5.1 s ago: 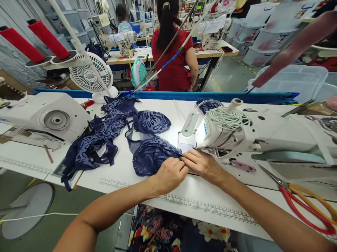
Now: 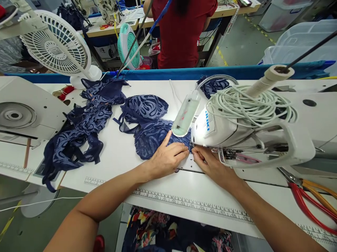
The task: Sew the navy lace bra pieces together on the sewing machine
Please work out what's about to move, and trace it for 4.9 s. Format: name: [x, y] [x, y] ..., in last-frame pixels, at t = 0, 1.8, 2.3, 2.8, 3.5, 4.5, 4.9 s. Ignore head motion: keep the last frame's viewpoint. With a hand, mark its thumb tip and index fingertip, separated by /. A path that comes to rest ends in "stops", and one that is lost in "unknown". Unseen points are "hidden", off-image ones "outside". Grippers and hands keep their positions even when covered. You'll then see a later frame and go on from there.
navy lace bra piece with mesh band: [158, 139] [157, 139] [157, 138] [157, 139] [150, 141] [145, 149] [147, 150]
left hand: [180, 156]/[190, 153] [188, 155]/[194, 149] [184, 153]/[190, 149] [181, 153]/[190, 150] [165, 155]/[173, 157] [163, 163]/[175, 158] [178, 163]/[178, 164]

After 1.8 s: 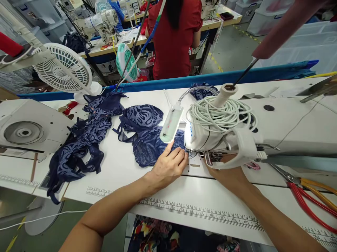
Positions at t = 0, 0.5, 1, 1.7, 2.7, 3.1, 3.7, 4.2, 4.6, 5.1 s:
navy lace bra piece with mesh band: [154, 146] [154, 145] [153, 146] [147, 148] [142, 157] [144, 157] [145, 159] [144, 158] [144, 157] [118, 171]
pink thread snips: [251, 165] [251, 165] [251, 165] [251, 165] [251, 165] [251, 165] [229, 166] [182, 174] [219, 163] [233, 172]
left hand: [183, 159]/[188, 154] [179, 158]/[186, 153] [176, 158]/[185, 155] [162, 161]/[169, 163] [160, 169]/[171, 164] [174, 168]/[175, 169] [171, 165]/[174, 170] [173, 164]/[175, 168] [172, 172]/[170, 170] [145, 171]/[144, 175]
right hand: [210, 159]/[208, 160] [207, 162]/[209, 164] [215, 159]/[212, 164] [202, 159]/[203, 164] [181, 166]/[182, 172] [182, 169]/[183, 173] [230, 168]/[229, 169] [185, 174]/[194, 181] [220, 165]/[228, 160] [144, 187]/[150, 169]

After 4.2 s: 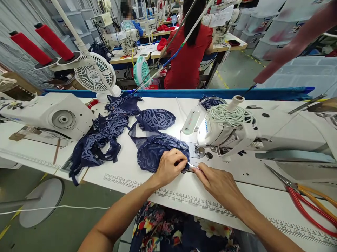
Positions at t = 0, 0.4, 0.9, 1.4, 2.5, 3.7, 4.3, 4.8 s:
navy lace bra piece with mesh band: [160, 152] [159, 152] [145, 155] [163, 170] [166, 175] [150, 186] [145, 187] [147, 187]
pink thread snips: [194, 169] [226, 164] [242, 168] stops
left hand: [185, 160]/[187, 163] [184, 167]/[182, 165] [171, 155]/[167, 160] [161, 167]/[159, 169] [168, 172]/[166, 172] [142, 165]/[145, 167] [138, 159]/[141, 161] [140, 160]/[142, 163]
right hand: [196, 169]/[204, 176] [226, 165]/[234, 162] [166, 170]/[170, 157] [175, 160]/[174, 165] [173, 174]/[174, 177] [156, 169]/[155, 172] [159, 165]/[153, 167] [156, 163]/[160, 168]

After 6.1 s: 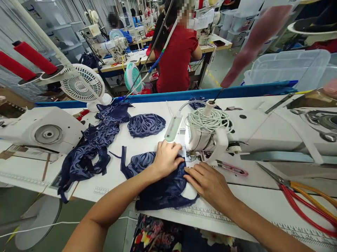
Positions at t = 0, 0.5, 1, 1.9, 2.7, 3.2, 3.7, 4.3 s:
navy lace bra piece with mesh band: [161, 181] [157, 177] [160, 175] [161, 172] [160, 173] [160, 169] [168, 157] [170, 155]
left hand: [183, 159]/[181, 155] [179, 173]/[184, 166] [181, 172]/[187, 165] [184, 165]/[188, 161] [184, 165]/[188, 160] [189, 176]/[187, 169] [169, 163]/[178, 163] [183, 165]/[187, 166]

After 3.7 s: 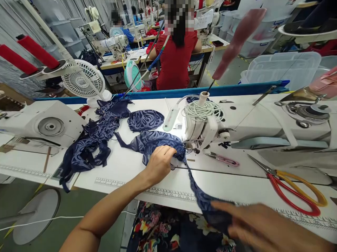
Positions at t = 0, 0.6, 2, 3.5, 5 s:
navy lace bra piece with mesh band: [166, 148] [168, 147] [171, 147] [171, 148] [172, 144]
left hand: [167, 154]/[176, 154] [180, 156]/[184, 157] [177, 154]/[184, 156] [179, 157]/[183, 158] [178, 155]/[185, 156]
right hand: [227, 213]/[212, 198] [204, 165]/[190, 169] [203, 167]/[187, 165] [202, 170]/[186, 164] [202, 173]/[186, 164]

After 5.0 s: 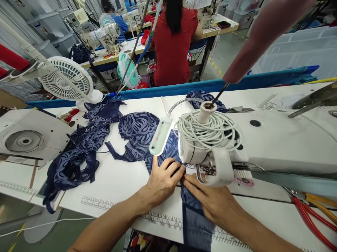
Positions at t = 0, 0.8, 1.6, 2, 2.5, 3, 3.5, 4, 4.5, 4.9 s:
left hand: [174, 172]/[183, 172] [171, 171]/[180, 172] [175, 170]/[181, 170] [180, 171]/[182, 172] [178, 177]/[184, 175] [177, 176]/[184, 174] [175, 170]/[180, 172] [174, 171]/[182, 173] [174, 169]/[181, 171] [174, 176]/[186, 172]
right hand: [205, 195]/[185, 183] [202, 189]/[183, 182] [200, 188]/[182, 180] [199, 186]/[181, 178] [202, 191]/[185, 189] [203, 191]/[185, 185] [197, 188]/[181, 181] [197, 191]/[183, 185] [196, 190]/[182, 182] [201, 181]/[184, 174]

